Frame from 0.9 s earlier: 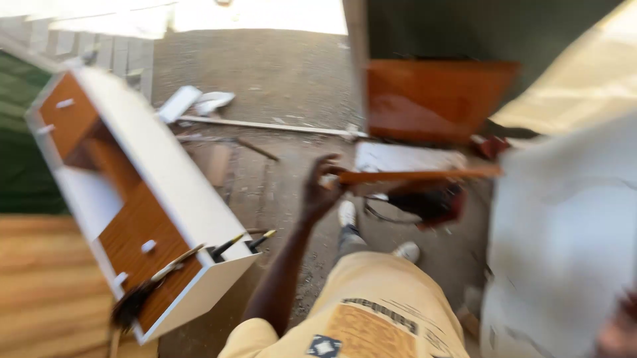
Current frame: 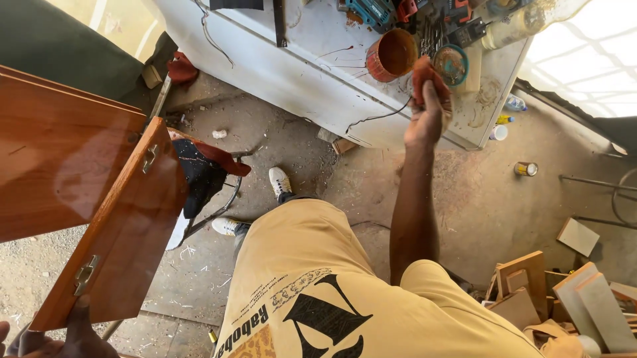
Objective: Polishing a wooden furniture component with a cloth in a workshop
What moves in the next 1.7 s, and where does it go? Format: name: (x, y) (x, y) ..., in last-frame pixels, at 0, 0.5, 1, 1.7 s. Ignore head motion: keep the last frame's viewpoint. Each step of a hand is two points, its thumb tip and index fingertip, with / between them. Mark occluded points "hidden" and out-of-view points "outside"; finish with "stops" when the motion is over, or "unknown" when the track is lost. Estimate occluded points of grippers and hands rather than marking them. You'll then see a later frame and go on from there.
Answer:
reddish-brown polishing cloth: (424, 78) (480, 86) (457, 109) (471, 115)
right hand: (425, 85)/(433, 78) (475, 94)/(488, 93) (460, 116)/(464, 111) (455, 85)/(446, 92)

